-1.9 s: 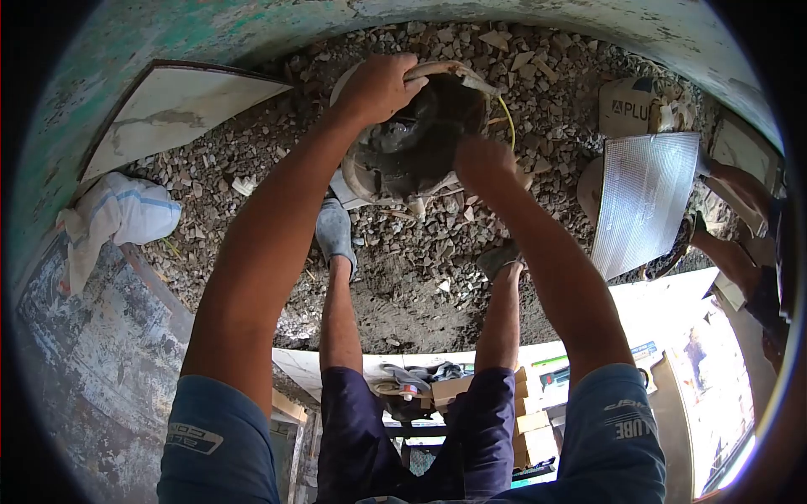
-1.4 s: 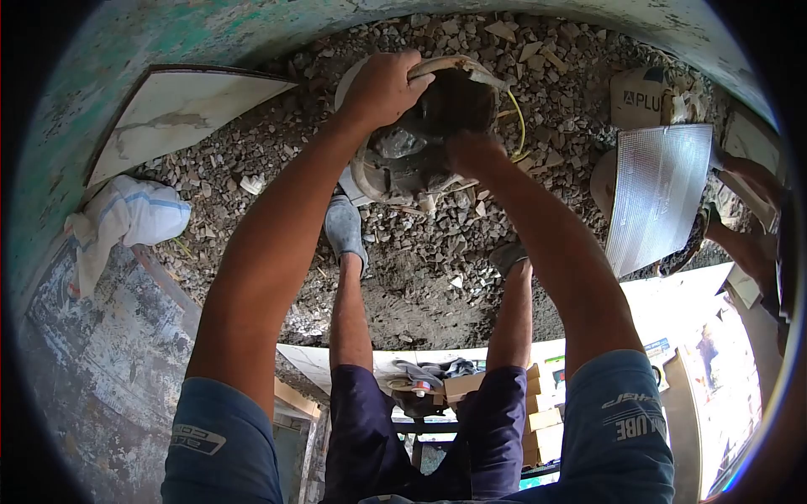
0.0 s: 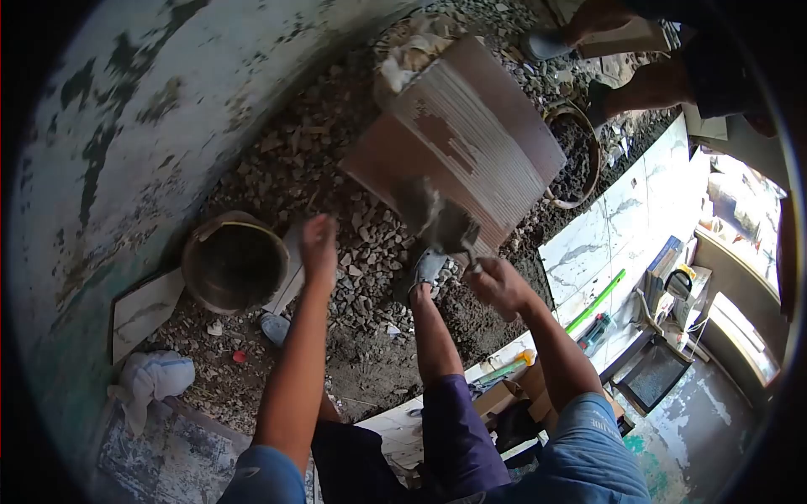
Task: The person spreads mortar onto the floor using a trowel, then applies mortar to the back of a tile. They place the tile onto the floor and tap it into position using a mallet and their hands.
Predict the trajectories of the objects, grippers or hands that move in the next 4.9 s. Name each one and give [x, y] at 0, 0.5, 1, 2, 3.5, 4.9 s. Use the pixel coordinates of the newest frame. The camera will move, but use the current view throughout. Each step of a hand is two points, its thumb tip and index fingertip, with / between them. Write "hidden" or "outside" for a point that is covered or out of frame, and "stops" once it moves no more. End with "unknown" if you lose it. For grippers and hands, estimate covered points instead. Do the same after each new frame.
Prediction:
wooden-handled trowel: [451, 233] [515, 183] [500, 183] [530, 174] [492, 171] [479, 107]
left hand: [327, 217]/[320, 214] [384, 182]/[376, 178] [383, 181]/[374, 175] [388, 179]/[377, 175] [349, 153]/[333, 145] [327, 157]/[334, 160]
right hand: [470, 274]/[471, 282] [531, 217]/[538, 219] [517, 207]/[521, 208] [538, 191]/[538, 204] [519, 194]/[525, 195] [498, 139]/[490, 138]

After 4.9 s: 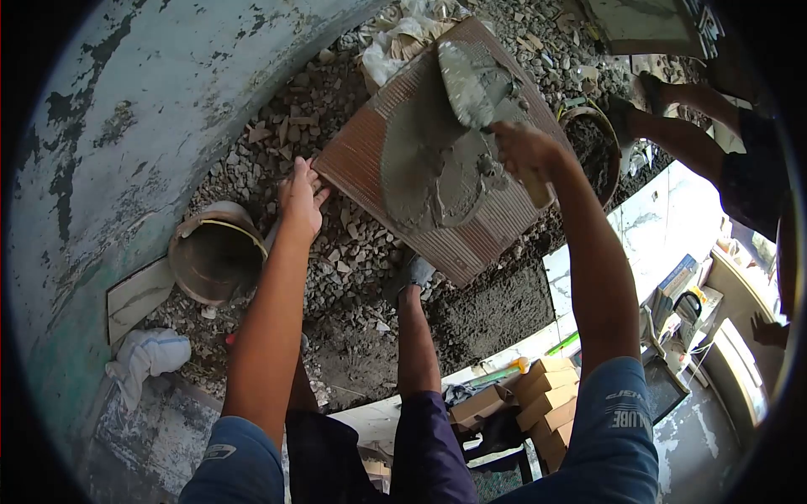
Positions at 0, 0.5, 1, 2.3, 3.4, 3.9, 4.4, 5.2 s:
wooden-handled trowel: [477, 103] [391, 184] [392, 214] [499, 209] [565, 187] [499, 109] [508, 123] [516, 70]
left hand: [298, 159]/[311, 159] [281, 155]/[311, 160] [275, 156]/[301, 160] [314, 160]/[303, 156] stops
right hand: [497, 143]/[488, 140] [412, 212]/[425, 226] [386, 256]/[398, 267] [529, 246]/[527, 245] [573, 216]/[567, 225] [500, 141]/[488, 158] [503, 149]/[492, 169] [521, 93]/[525, 112]

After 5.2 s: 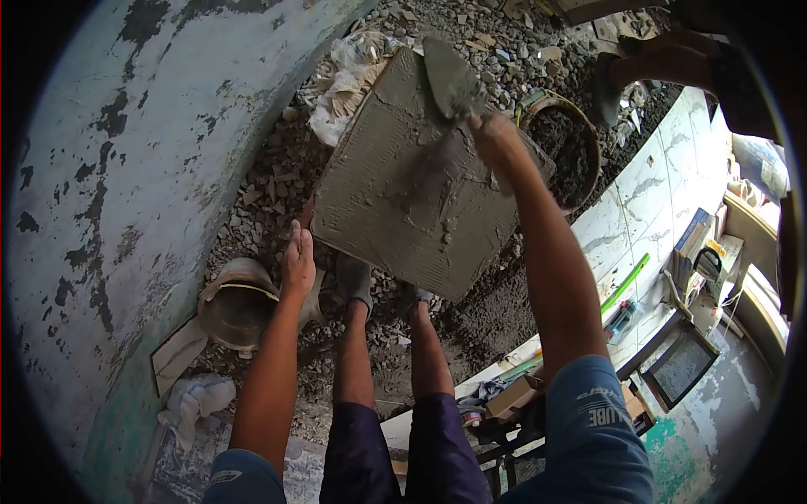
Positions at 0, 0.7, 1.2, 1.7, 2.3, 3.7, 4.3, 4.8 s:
wooden-handled trowel: [456, 92] [525, 177] [539, 196] [488, 168] [387, 212] [444, 294] [507, 269] [492, 189]
right hand: [464, 117]/[476, 130] [521, 202]/[518, 215] [540, 225]/[532, 238] [489, 198]/[486, 219] [419, 236]/[436, 233] [435, 324]/[435, 330] [507, 298]/[502, 306] [503, 221]/[506, 226]

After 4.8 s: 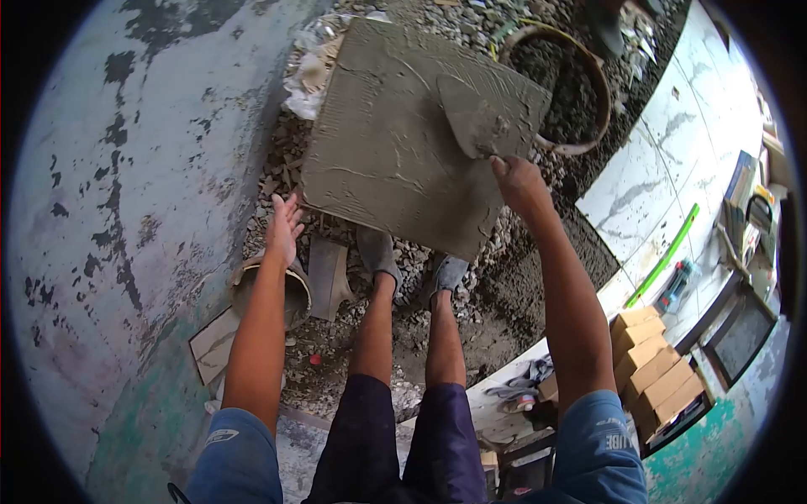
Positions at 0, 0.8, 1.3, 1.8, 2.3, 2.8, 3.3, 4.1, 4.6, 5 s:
wooden-handled trowel: [474, 126] [332, 232] [437, 265] [477, 304] [529, 151] [484, 48] [354, 28] [238, 111] [628, 153] [582, 115]
left hand: [273, 195]/[292, 196] [258, 195]/[295, 196] [266, 195]/[295, 197] [266, 208]/[282, 206] [309, 266]/[314, 262] [312, 272]/[320, 265] [281, 262]/[294, 258] [279, 275]/[293, 267] [296, 291]/[302, 283] [277, 235]/[273, 227]
right hand: [492, 157]/[504, 166] [356, 265]/[372, 270] [449, 299]/[460, 304] [495, 319]/[504, 321] [529, 179]/[536, 190] [491, 79]/[505, 83] [403, 53]/[417, 54] [356, 131]/[347, 153] [641, 222]/[639, 187] [574, 132]/[580, 119]

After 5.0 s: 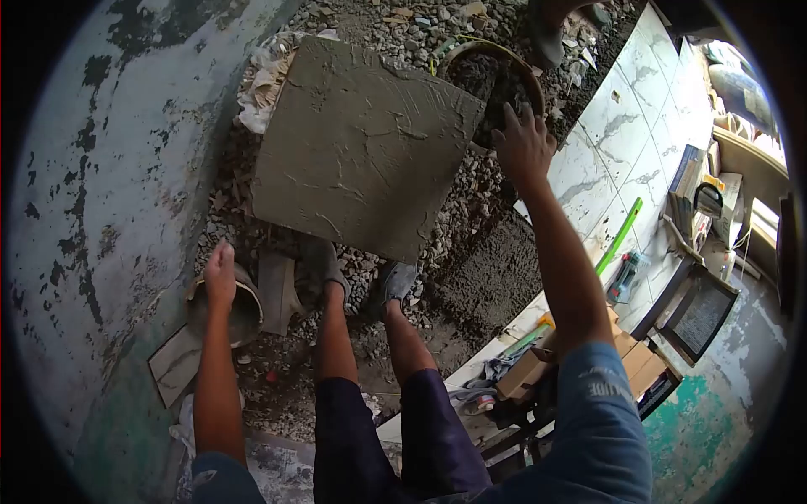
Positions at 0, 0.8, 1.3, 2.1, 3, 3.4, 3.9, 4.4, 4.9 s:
white marble-patterned tile: [362, 149] [367, 149] [255, 148] [399, 98] [440, 198] [433, 196] [493, 269] [501, 334] [520, 287]
left hand: [228, 245]/[225, 239] [262, 137]/[270, 140] [131, 181]/[142, 174] [349, 260]/[336, 253] [344, 161]/[340, 163] [362, 150]/[361, 161] [378, 216]/[376, 215] [477, 311]/[470, 312] [514, 254]/[505, 252]
right hand: [504, 136]/[511, 124] [469, 157]/[461, 163] [405, 124]/[390, 141] [508, 175]/[496, 197] [519, 244]/[528, 249] [521, 251]/[533, 254] [598, 351]/[596, 347] [552, 354]/[550, 353] [564, 301]/[564, 297]

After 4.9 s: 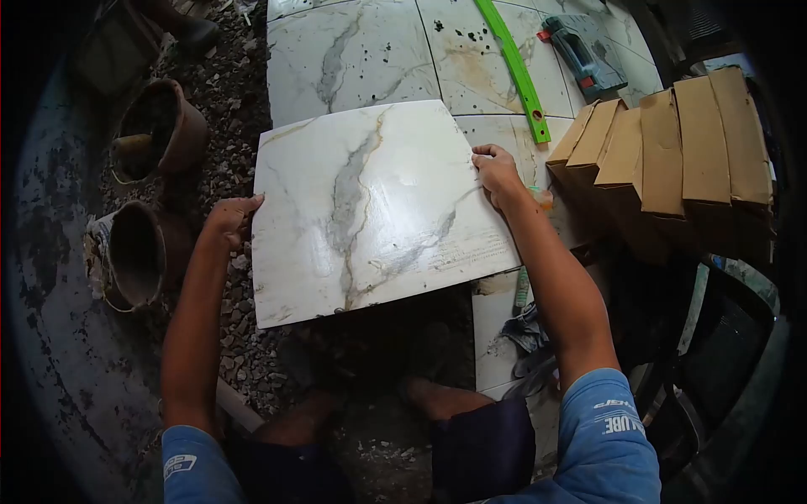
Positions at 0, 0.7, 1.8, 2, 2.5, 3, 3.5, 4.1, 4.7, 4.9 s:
orange mallet with green handle: [526, 271] [526, 271] [526, 271] [526, 271] [526, 271] [526, 271] [532, 207] [428, 242] [415, 272] [422, 272]
left hand: [262, 196]/[265, 204] [280, 234]/[276, 238] [294, 227]/[289, 231] [292, 227]/[287, 231] [293, 226]/[287, 232] [354, 193]/[338, 151] [372, 171]/[345, 130] [374, 168]/[342, 126] [373, 170]/[345, 127] [377, 170]/[353, 128]
right hand: [472, 157]/[470, 153] [467, 204]/[467, 197] [463, 197]/[463, 190] [463, 198]/[463, 190] [460, 201]/[463, 192] [462, 214]/[481, 195] [511, 269]/[522, 270] [441, 295]/[456, 293] [416, 318]/[429, 319] [417, 326]/[432, 329]

